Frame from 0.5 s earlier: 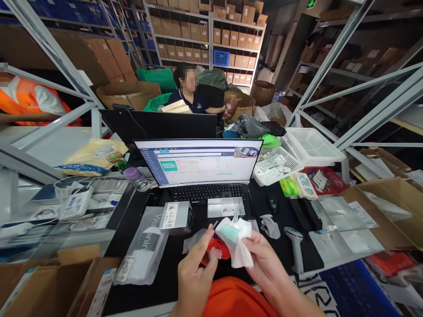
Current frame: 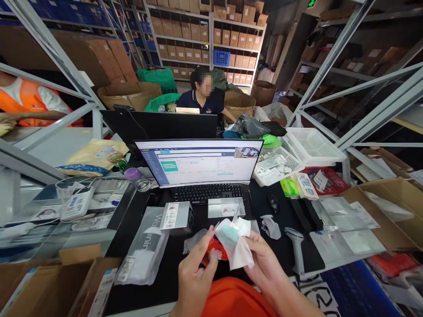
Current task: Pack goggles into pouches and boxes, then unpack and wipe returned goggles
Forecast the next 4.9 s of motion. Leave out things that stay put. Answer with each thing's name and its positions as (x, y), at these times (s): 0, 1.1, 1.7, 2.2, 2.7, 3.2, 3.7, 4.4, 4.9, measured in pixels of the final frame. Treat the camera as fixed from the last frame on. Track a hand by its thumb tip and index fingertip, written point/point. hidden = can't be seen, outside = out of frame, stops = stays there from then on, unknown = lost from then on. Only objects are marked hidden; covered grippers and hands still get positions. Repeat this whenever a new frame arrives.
red mirrored sports goggles: (221, 243) (222, 245) (217, 243) (218, 241) (217, 246) (217, 245) (219, 243) (217, 245) (227, 251)
white cleaning wipe: (237, 243) (218, 263) (221, 250) (224, 250) (227, 249) (224, 250) (228, 246) (227, 245) (267, 231)
left hand: (211, 250)/(212, 231) (210, 255)/(212, 236) (209, 255)/(212, 238) (209, 253)/(216, 236) (210, 257)/(218, 239) (209, 258)/(215, 238) (211, 255)/(219, 235) stops
right hand: (238, 243)/(232, 235) (219, 264)/(215, 261) (221, 243)/(218, 242) (225, 242)/(221, 238) (230, 242)/(225, 241) (228, 243)/(223, 240) (230, 239)/(226, 236) (233, 234)/(227, 236) (265, 234)/(264, 232)

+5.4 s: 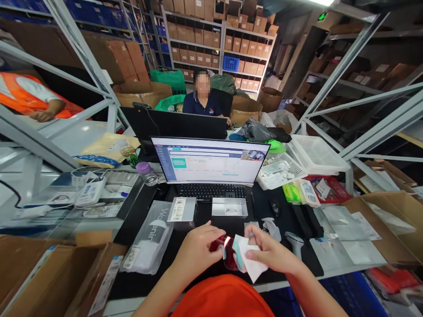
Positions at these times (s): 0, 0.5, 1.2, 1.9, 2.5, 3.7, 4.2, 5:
red mirrored sports goggles: (228, 249) (229, 250) (231, 254) (234, 254) (231, 252) (229, 249) (225, 249) (225, 227)
white cleaning wipe: (250, 257) (246, 260) (247, 263) (242, 276) (236, 273) (230, 266) (228, 266) (241, 239)
left hand: (218, 245)/(229, 239) (218, 246)/(228, 241) (221, 252)/(231, 247) (232, 254)/(233, 257) (226, 251)/(232, 254) (223, 249)/(229, 253) (219, 249)/(226, 250) (214, 232)/(213, 222)
right hand: (245, 255)/(244, 246) (242, 256)/(252, 252) (243, 266)/(254, 261) (235, 262)/(250, 260) (234, 262)/(245, 261) (232, 260)/(246, 260) (228, 261)/(242, 261) (250, 232)/(256, 245)

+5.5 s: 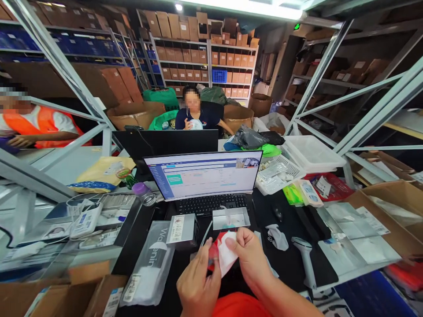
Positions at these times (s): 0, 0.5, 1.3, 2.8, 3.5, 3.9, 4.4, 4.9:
red mirrored sports goggles: (217, 247) (224, 239) (228, 256) (234, 266) (232, 261) (229, 243) (236, 244) (238, 240)
white cleaning wipe: (227, 252) (223, 259) (266, 249) (243, 289) (238, 286) (231, 263) (234, 280) (239, 270)
left hand: (212, 254)/(211, 241) (212, 252)/(210, 238) (209, 257)/(218, 245) (230, 265)/(236, 268) (230, 263)/(238, 260) (227, 273)/(223, 246) (226, 271)/(234, 256) (222, 278)/(235, 253)
right hand: (227, 240)/(243, 247) (221, 250)/(241, 258) (262, 244)/(281, 246) (239, 284)/(255, 276) (235, 277)/(251, 274) (229, 260)/(246, 266) (229, 272)/(251, 279) (238, 261)/(259, 272)

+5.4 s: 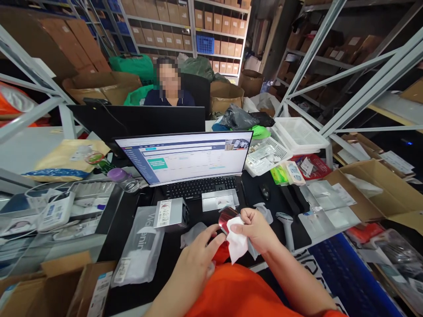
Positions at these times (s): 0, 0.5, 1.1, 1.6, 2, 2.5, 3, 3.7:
red mirrored sports goggles: (226, 230) (218, 223) (215, 231) (211, 226) (211, 224) (218, 223) (229, 230) (233, 234)
white cleaning wipe: (237, 240) (222, 237) (223, 235) (213, 240) (212, 238) (240, 218) (267, 211) (253, 207)
left hand: (201, 259)/(223, 238) (208, 242)/(214, 233) (206, 247)/(213, 241) (199, 249)/(208, 243) (203, 240)/(209, 233) (203, 236)/(210, 235) (213, 242)/(221, 241) (222, 240)/(228, 243)
right hand: (231, 229)/(250, 225) (220, 232)/(236, 236) (222, 221)/(239, 223) (215, 229)/(231, 229) (212, 231)/(230, 234) (245, 205)/(254, 213) (269, 215)/(272, 216) (258, 204)/(254, 204)

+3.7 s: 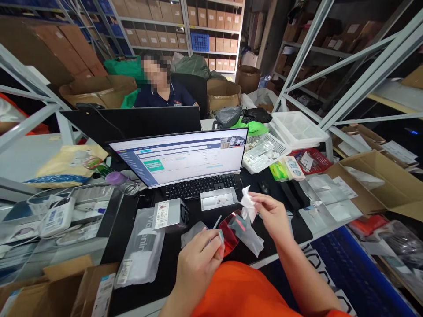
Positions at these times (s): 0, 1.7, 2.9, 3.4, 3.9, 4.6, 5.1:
red mirrored sports goggles: (228, 233) (231, 216) (212, 236) (209, 232) (209, 234) (217, 232) (220, 234)
left hand: (217, 240)/(223, 242) (229, 220)/(228, 218) (209, 250)/(204, 253) (209, 244)/(202, 240) (211, 243)/(202, 240) (218, 247)/(211, 244) (224, 253)/(216, 247)
right hand: (254, 202)/(250, 202) (342, 161)/(350, 166) (204, 242)/(195, 237) (210, 251)/(209, 255) (209, 256)/(208, 260) (210, 257)/(209, 259) unknown

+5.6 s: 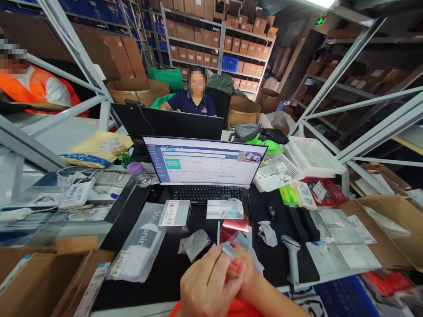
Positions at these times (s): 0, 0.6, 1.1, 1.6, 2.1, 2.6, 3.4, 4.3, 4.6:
red mirrored sports goggles: (235, 244) (233, 244) (239, 258) (250, 262) (249, 259) (270, 235) (279, 241) (236, 240) (238, 243)
long translucent goggle pouch: (254, 256) (254, 256) (254, 256) (254, 256) (254, 256) (254, 256) (251, 242) (219, 258) (217, 263)
left hand: (237, 262)/(230, 258) (211, 245)/(202, 224) (223, 255)/(221, 256) (229, 265)/(228, 277) (233, 257)/(232, 267) (232, 243)/(234, 238) (240, 237)/(242, 237) (206, 255)/(216, 243) (207, 256)/(216, 255)
right hand: (218, 267)/(217, 275) (264, 256)/(255, 249) (260, 264)/(254, 272) (272, 265)/(270, 275) (270, 259)/(265, 264) (288, 249)/(282, 250) (297, 259)/(290, 254) (260, 252)/(254, 249) (266, 246)/(260, 247)

